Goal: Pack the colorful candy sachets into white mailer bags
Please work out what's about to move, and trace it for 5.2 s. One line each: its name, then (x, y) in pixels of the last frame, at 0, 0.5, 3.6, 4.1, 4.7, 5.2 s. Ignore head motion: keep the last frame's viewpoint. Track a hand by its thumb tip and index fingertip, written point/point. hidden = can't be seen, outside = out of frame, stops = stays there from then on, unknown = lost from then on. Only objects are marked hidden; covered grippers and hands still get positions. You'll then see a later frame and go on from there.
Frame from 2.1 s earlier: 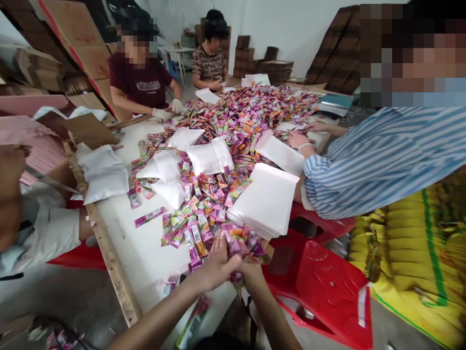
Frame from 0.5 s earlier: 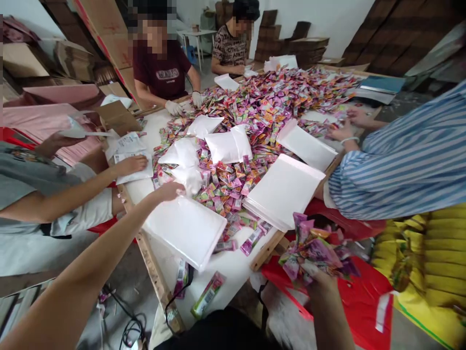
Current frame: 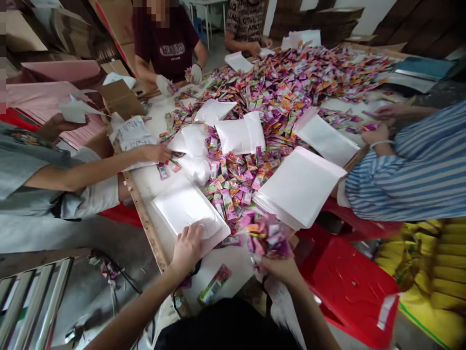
large bunch of colorful candy sachets: (265, 236) (209, 246) (225, 240) (219, 245) (209, 253) (205, 265)
white bubble mailer bag: (188, 216) (182, 214) (219, 200) (225, 209) (188, 204) (196, 211)
left hand: (196, 241)/(203, 229) (202, 232)/(201, 234) (207, 231)/(208, 225) (211, 244)/(208, 226) (208, 235)/(208, 227) (206, 241)/(206, 238)
right hand: (254, 252)/(257, 229) (222, 259)/(213, 235) (210, 229)/(213, 220) unknown

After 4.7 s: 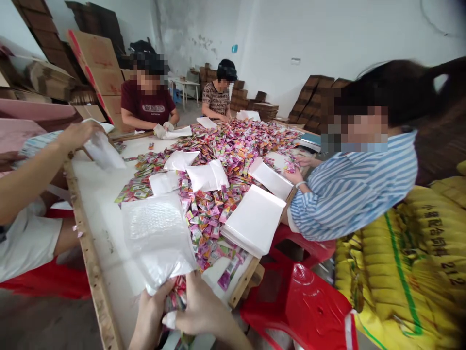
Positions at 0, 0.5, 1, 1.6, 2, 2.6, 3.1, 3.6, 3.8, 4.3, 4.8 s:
large bunch of colorful candy sachets: (175, 295) (170, 312) outside outside (172, 289) (162, 270) (152, 287) hidden hidden hidden hidden
white bubble mailer bag: (157, 240) (167, 244) (173, 282) (169, 326) (179, 291) (177, 262) (172, 295) (186, 278) (188, 286) (186, 310) (186, 295)
peel-off adhesive liner strip: hidden hidden hidden hidden hidden hidden hidden hidden (182, 238) (181, 252) (284, 316)
left hand: (176, 275)/(175, 267) (173, 282)/(174, 279) unknown
right hand: (172, 311)/(175, 272) (166, 329)/(180, 275) (195, 330)/(203, 299) outside (200, 277)/(207, 274) (199, 249)/(209, 248) (175, 265)/(185, 257) (206, 260)/(202, 248) (204, 255)/(209, 258) (180, 260)/(174, 256) (278, 306)/(274, 297)

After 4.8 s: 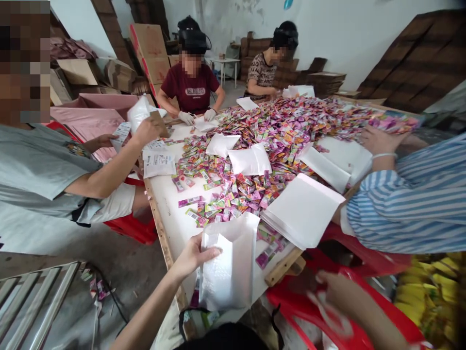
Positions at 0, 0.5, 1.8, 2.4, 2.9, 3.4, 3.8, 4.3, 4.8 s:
white bubble mailer bag: (228, 262) (224, 286) (178, 184) stops
scoop of colorful candy sachets: hidden hidden hidden hidden (223, 180) (230, 168) (228, 166) (227, 162) hidden
left hand: (220, 252)/(219, 245) (213, 254)/(213, 253) (180, 202)/(170, 198) (218, 180)/(219, 176) (214, 186)/(212, 184) (211, 171)/(208, 168) (228, 170)/(225, 168) (225, 164)/(226, 160) (213, 214)/(225, 208)
right hand: (324, 301)/(321, 292) (242, 251)/(241, 254) (252, 237)/(246, 236) (226, 194)/(220, 190) (232, 177)/(230, 169) (245, 162)/(248, 161) (232, 171)/(239, 160) (227, 171)/(227, 165) (264, 179)/(253, 177)

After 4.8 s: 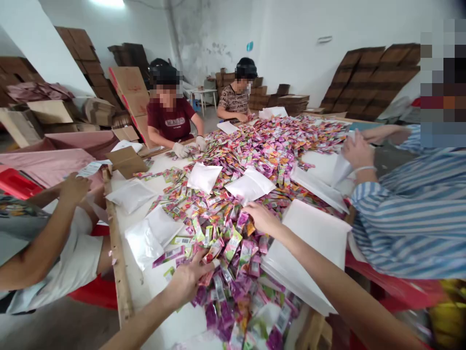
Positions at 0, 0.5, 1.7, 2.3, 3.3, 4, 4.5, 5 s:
small bunch of red candy sachets: (206, 264) (200, 242) (197, 254) (163, 252) (194, 254) (191, 255) (190, 255) (162, 256)
small bunch of green and pink candy sachets: hidden hidden hidden hidden hidden (208, 238) (214, 244) (256, 234)
left hand: (198, 278)/(213, 266) (210, 243)/(214, 241) (208, 254)/(210, 250) (175, 249)/(174, 249) (205, 267)/(197, 246) (200, 261)/(193, 266) (201, 260)/(193, 266) (176, 252)/(175, 263)
right hand: (256, 216)/(242, 214) (223, 193)/(222, 180) (228, 204)/(221, 203) (251, 218)/(243, 213) (249, 232)/(240, 221) (217, 245)/(213, 243) (227, 254)/(220, 255) (252, 233)/(248, 233)

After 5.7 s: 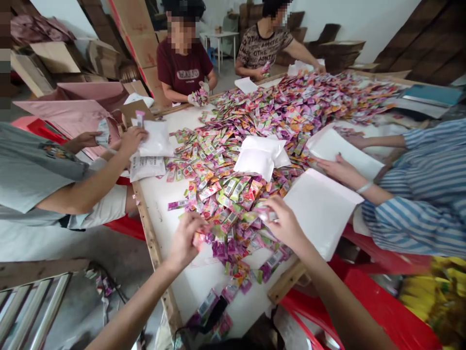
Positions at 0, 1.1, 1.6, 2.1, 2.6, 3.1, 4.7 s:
small bunch of red candy sachets: (199, 236) (169, 189) (181, 187) (152, 182) (205, 189) hidden (192, 244)
small bunch of green and pink candy sachets: (265, 214) (265, 193) (252, 200) (296, 177) (232, 205) (270, 199) (264, 239)
left hand: (203, 229)/(206, 226) (187, 192)/(180, 196) (193, 191)/(189, 193) (177, 184)/(173, 184) (206, 200)/(205, 198) unknown
right hand: (267, 214)/(261, 210) (264, 203)/(262, 191) (260, 204)/(252, 201) (273, 183)/(274, 179) (245, 207)/(239, 205) (265, 201)/(262, 190) (256, 246)/(258, 238)

